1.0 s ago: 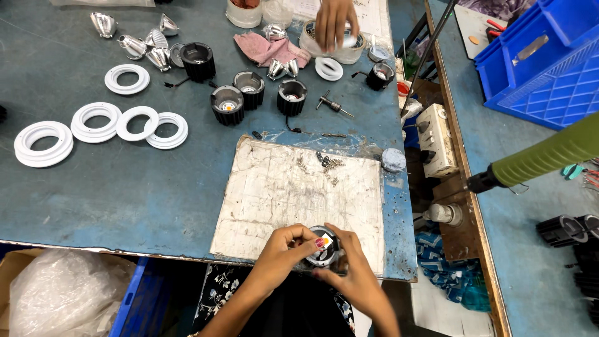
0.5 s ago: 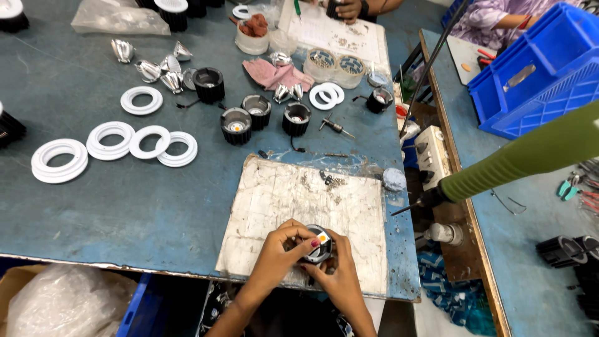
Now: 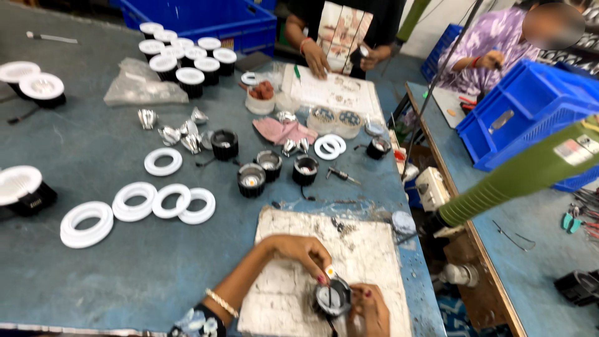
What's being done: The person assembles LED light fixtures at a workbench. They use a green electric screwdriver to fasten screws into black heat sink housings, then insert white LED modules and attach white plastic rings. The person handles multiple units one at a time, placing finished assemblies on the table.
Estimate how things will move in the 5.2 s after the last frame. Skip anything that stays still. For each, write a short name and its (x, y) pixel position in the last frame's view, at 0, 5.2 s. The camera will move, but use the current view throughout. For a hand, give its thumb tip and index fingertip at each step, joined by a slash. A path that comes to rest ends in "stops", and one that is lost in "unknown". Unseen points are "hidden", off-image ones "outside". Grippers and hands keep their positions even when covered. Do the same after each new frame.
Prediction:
right hand: (369, 291)/(354, 287) (273, 109)/(272, 103)

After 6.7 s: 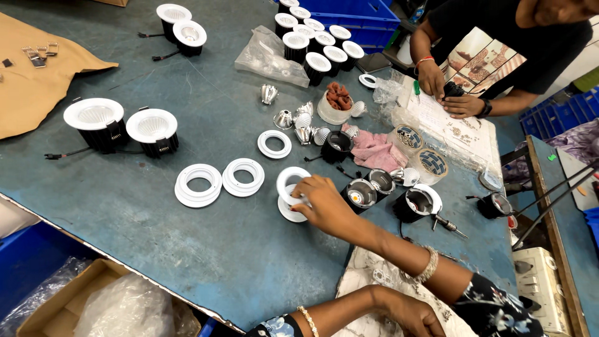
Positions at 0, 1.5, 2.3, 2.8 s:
white plastic ring: (294, 184) (400, 162) (447, 178) (449, 184)
white plastic ring: (294, 207) (405, 169) (451, 181) (460, 188)
right hand: (293, 210)/(296, 197) (410, 179)/(401, 175) (436, 190)/(452, 191) (437, 186)/(470, 175)

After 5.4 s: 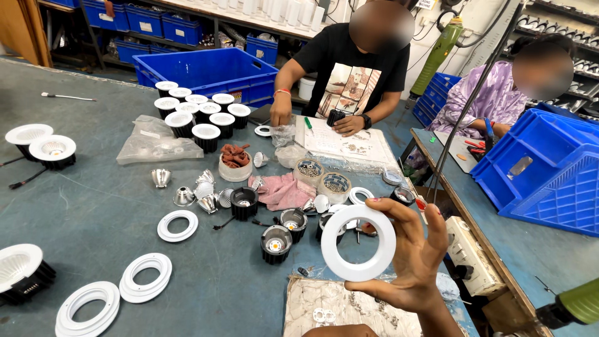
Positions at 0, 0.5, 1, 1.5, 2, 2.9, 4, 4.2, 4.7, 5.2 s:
white plastic ring: (358, 242) (379, 182) (364, 192) stops
white plastic ring: (146, 277) (146, 277) (146, 277) (146, 277) (145, 265) (340, 190) (386, 218) stops
white plastic ring: (88, 310) (88, 310) (88, 310) (88, 310) (88, 310) (88, 310) (151, 269) (187, 268) (352, 174) (369, 206)
right hand: (347, 289)/(432, 205) (365, 210)/(428, 153) (359, 200)/(374, 177) (324, 180)/(332, 159) (116, 331)/(83, 308) (339, 203)/(348, 211) (161, 298)/(157, 278) (190, 292)/(191, 279) (347, 188)/(357, 192) (362, 214)/(379, 218)

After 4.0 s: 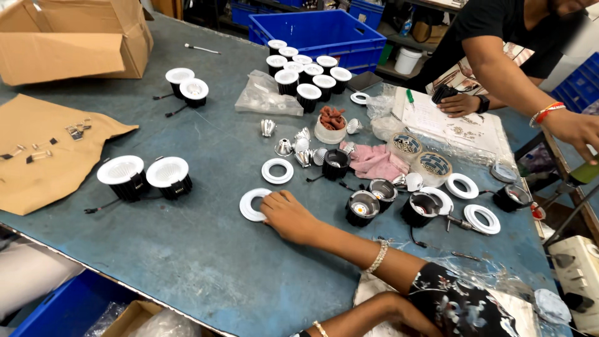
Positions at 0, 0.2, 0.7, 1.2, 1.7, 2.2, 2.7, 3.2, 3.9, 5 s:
white plastic ring: (256, 204) (283, 210) (455, 154) (463, 195) stops
small white LED holder: hidden hidden hidden hidden hidden hidden (423, 286) (413, 281) outside outside
right hand: (263, 227)/(262, 211) (285, 229)/(286, 219) (447, 168)/(456, 174) (452, 202)/(473, 210) (486, 220)/(488, 215) outside outside/(472, 322) (413, 284)/(409, 274) outside outside

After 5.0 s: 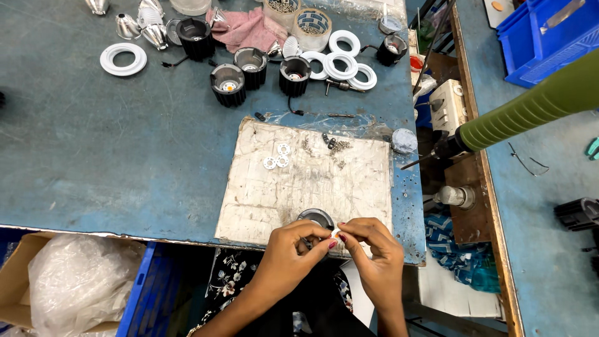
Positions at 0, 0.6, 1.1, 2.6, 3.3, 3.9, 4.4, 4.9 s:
white and yellow LED chip: (333, 234) (331, 233) (329, 235) (324, 236) (323, 237) (318, 236) stops
small white LED holder: (337, 231) (333, 232) (329, 234) (324, 236) (323, 238) (318, 236) stops
left hand: (330, 244)/(331, 238) (326, 240)/(327, 235) (322, 236)/(322, 229) (315, 237)/(320, 227) (315, 241)/(318, 228) (311, 240)/(315, 231) stops
right hand: (343, 237)/(342, 225) (340, 237)/(338, 226) (339, 239)/(333, 232) (332, 247)/(332, 242) (332, 241)/(325, 236) (414, 192)/(416, 182) (421, 151)/(422, 146) (420, 146)/(418, 147)

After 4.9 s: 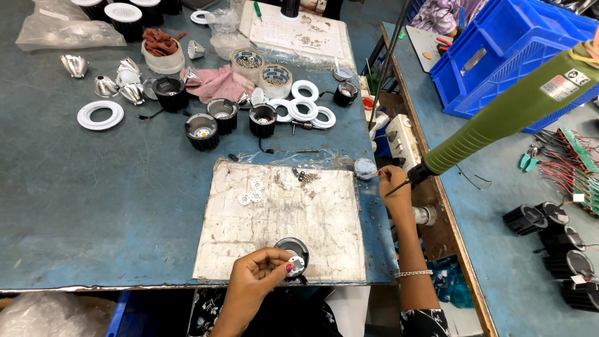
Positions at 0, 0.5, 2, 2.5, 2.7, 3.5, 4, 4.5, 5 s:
white and yellow LED chip: (295, 265) (295, 265) (295, 265) (295, 265) (294, 265) (279, 271) stops
small white LED holder: (295, 265) (295, 265) (295, 265) (295, 265) (294, 265) (279, 271) stops
thin paste applicator stick: (373, 175) (374, 171) (372, 190) (377, 178) (375, 179) (372, 183) (376, 185) (386, 183) (389, 186)
left hand: (289, 267)/(292, 259) (288, 268)/(291, 260) (287, 269)/(291, 260) (287, 268)/(291, 259) (286, 268)/(290, 259) (272, 271)/(272, 262) stops
right hand: (381, 171)/(381, 172) (383, 168)/(383, 166) (378, 205)/(379, 197) (387, 186)/(382, 182) (385, 185)/(380, 182) (384, 189)/(381, 190) (392, 191)/(386, 190) (396, 190)/(399, 192) (392, 191)/(390, 190)

